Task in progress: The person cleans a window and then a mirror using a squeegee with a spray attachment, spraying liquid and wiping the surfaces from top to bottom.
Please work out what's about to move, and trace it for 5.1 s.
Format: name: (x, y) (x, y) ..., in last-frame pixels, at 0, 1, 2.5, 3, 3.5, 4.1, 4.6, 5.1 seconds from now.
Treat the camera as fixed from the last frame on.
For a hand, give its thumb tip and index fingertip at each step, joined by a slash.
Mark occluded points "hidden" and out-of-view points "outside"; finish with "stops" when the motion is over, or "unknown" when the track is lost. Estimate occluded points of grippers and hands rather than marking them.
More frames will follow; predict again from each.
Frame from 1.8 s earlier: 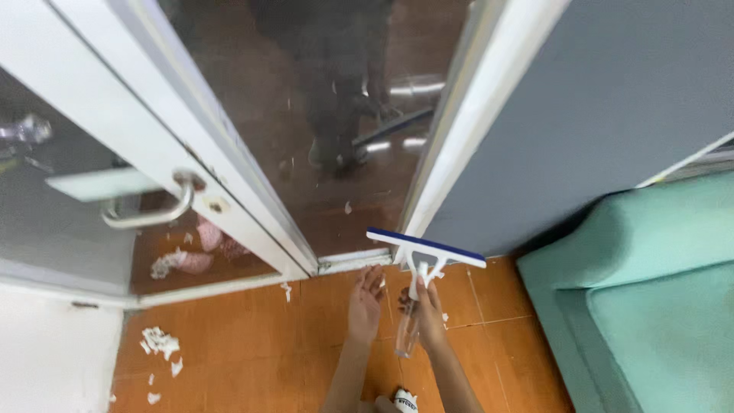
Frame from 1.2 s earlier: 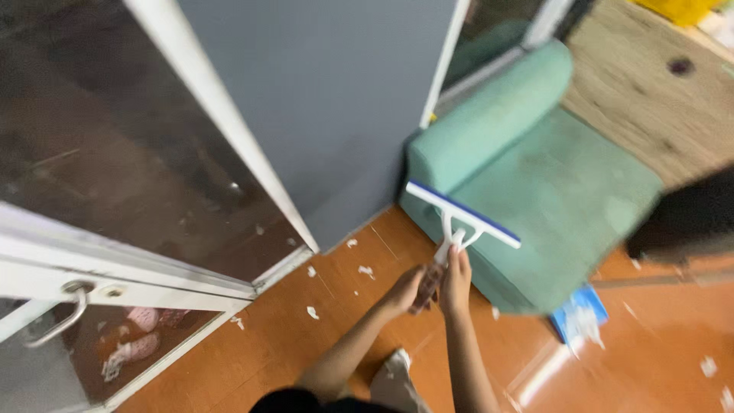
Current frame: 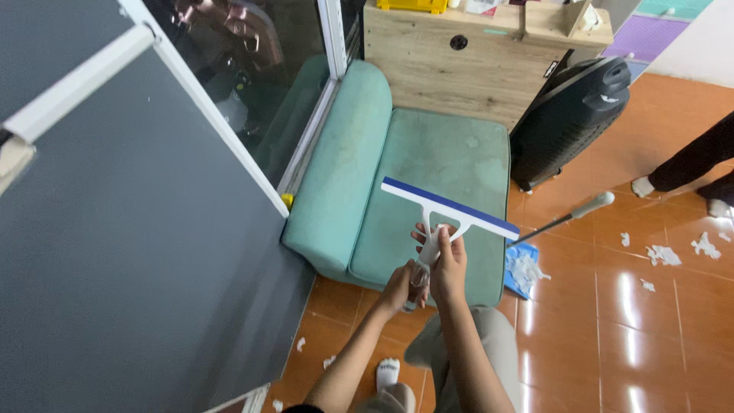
white squeegee with blue blade and clear spray bottle handle: (439, 233) (469, 71) outside outside outside outside outside outside
left hand: (410, 258)/(425, 283) (446, 89)/(447, 89) outside outside outside outside outside outside
right hand: (446, 231)/(436, 227) (478, 66)/(456, 84) outside outside outside outside outside outside

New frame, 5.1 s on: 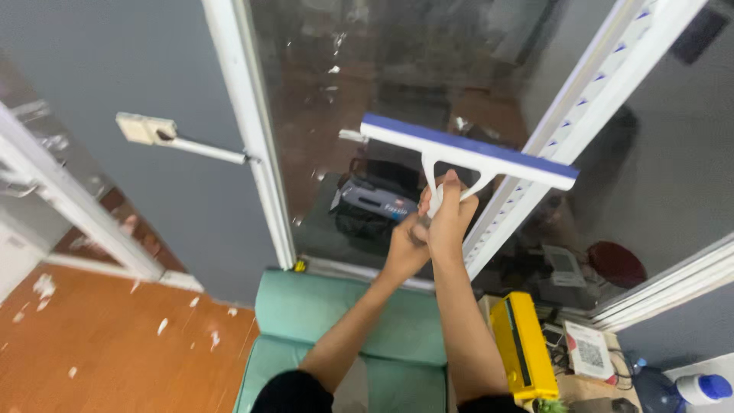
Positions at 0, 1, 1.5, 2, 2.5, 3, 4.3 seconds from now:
white squeegee with blue blade and clear spray bottle handle: (452, 181) (468, 199) (355, 176) (301, 132) (299, 140) (385, 162) (542, 123)
left hand: (443, 237)/(437, 218) (457, 252)/(450, 219) (361, 213)/(354, 188) (285, 200)/(280, 151) (241, 143)/(244, 135) (305, 168)/(308, 162) (350, 151)/(354, 151)
right hand: (452, 173)/(431, 199) (468, 186)/(448, 203) (347, 162)/(337, 176) (298, 124)/(286, 145) (293, 131)/(286, 159) (383, 155)/(374, 167) (560, 118)/(520, 135)

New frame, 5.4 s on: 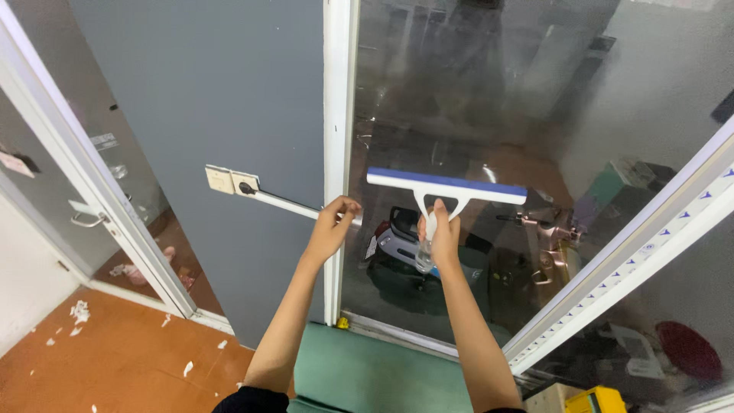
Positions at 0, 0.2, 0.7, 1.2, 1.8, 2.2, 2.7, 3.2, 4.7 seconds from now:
white squeegee with blue blade and clear spray bottle handle: (439, 209) (443, 224) (547, 297) (652, 376) (567, 284) (496, 259) (447, 258) (431, 212) (409, 59)
left hand: (355, 206)/(359, 207) (359, 206)/(363, 206) (427, 248)/(430, 249) (511, 298)/(513, 299) (487, 284)/(491, 282) (450, 280)/(453, 284) (422, 289)/(442, 300) (386, 232)/(386, 228) (374, 120)/(370, 90)
right hand: (440, 200)/(425, 227) (443, 217)/(428, 239) (558, 298)/(528, 290) (663, 377)/(613, 381) (573, 279)/(547, 301) (500, 254)/(488, 279) (452, 262)/(437, 277) (415, 233)/(418, 227) (414, 75)/(422, 64)

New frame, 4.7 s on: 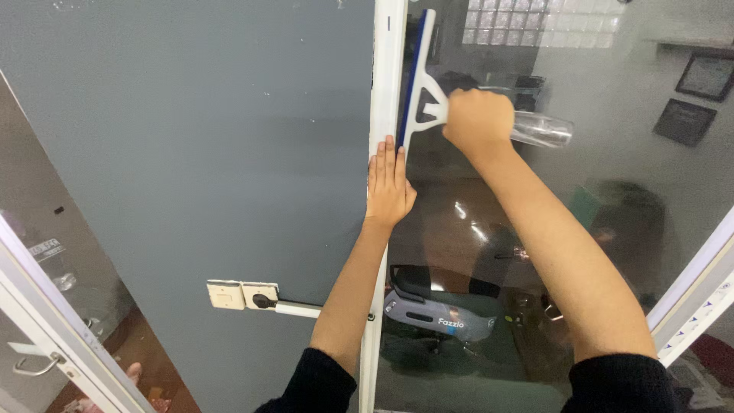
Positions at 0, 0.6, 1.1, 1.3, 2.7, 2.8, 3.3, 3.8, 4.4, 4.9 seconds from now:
white squeegee with blue blade and clear spray bottle handle: (445, 109) (527, 131) (443, 118) (518, 104) (669, 247) (651, 260) (712, 236) (725, 222) (657, 185) (501, 172)
left hand: (403, 182)/(397, 148) (402, 177)/(396, 144) (396, 176)/(389, 145) (394, 172)/(383, 140) (639, 268)/(633, 249) (636, 273)/(630, 254) (631, 276)/(625, 258) (586, 266)/(580, 249) (483, 248)/(477, 231) (402, 235)/(391, 208)
right hand: (453, 126)/(462, 113) (538, 146)/(549, 137) (462, 127)/(466, 117) (531, 117)/(543, 105) (657, 254)/(663, 260) (641, 265)/(645, 273) (716, 212)/(693, 235) outside/(717, 212) (661, 165)/(625, 191) (486, 159)/(479, 182)

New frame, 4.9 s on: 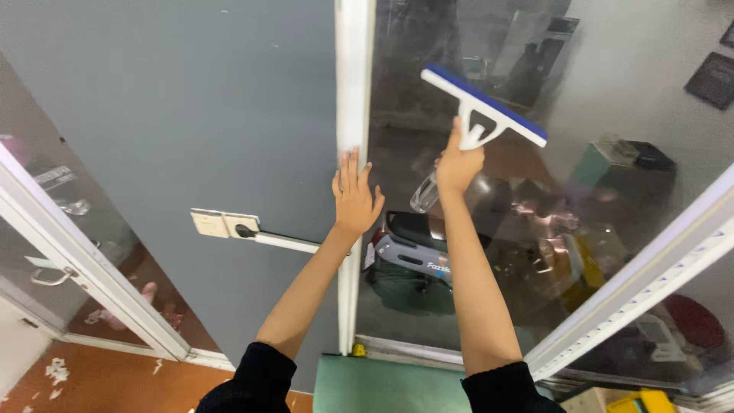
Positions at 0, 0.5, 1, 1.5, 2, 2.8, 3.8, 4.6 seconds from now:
white squeegee with blue blade and clear spray bottle handle: (474, 133) (449, 151) (469, 200) (437, 181) (485, 168) (627, 214) (647, 236) (629, 242)
left hand: (376, 190)/(366, 164) (371, 202)/(367, 179) (384, 207)/(375, 183) (391, 210)/(377, 189) (410, 211)/(389, 189) (559, 265)/(558, 259) (542, 274)/(542, 268) (540, 265)/(541, 261)
right hand: (460, 119)/(452, 142) (429, 148)/(452, 160) (457, 212)/(487, 207) (442, 194)/(457, 179) (479, 184)/(512, 165) (607, 226)/(647, 223) (626, 244)/(664, 250) (610, 236)/(615, 239)

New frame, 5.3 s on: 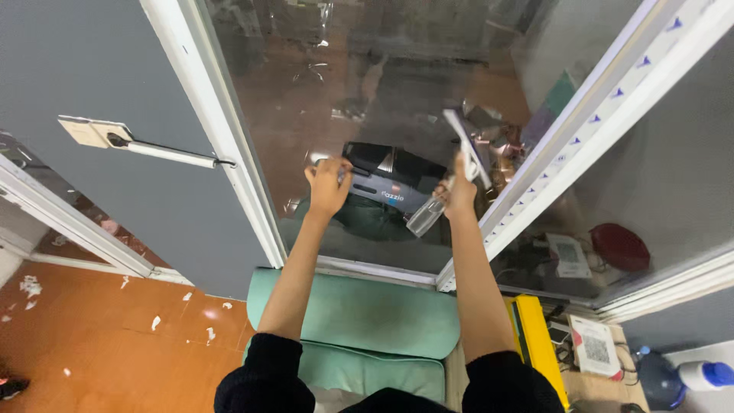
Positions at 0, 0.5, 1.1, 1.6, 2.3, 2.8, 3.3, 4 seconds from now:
white squeegee with blue blade and clear spray bottle handle: (461, 170) (491, 160) (357, 123) (305, 114) (299, 120) (265, 101) (367, 118) (466, 135)
left hand: (349, 174)/(349, 166) (287, 162)/(285, 155) (224, 113)/(205, 82) (219, 103)/(210, 83) (215, 103)/(206, 81) (224, 107)/(207, 79) (243, 114)/(214, 87) (376, 187)/(375, 169)
right hand: (457, 153)/(448, 175) (507, 147)/(476, 144) (355, 108)/(342, 126) (293, 105)/(294, 121) (280, 123)/(313, 130) (255, 119)/(279, 106) (350, 134)/(388, 128) (446, 145)/(483, 147)

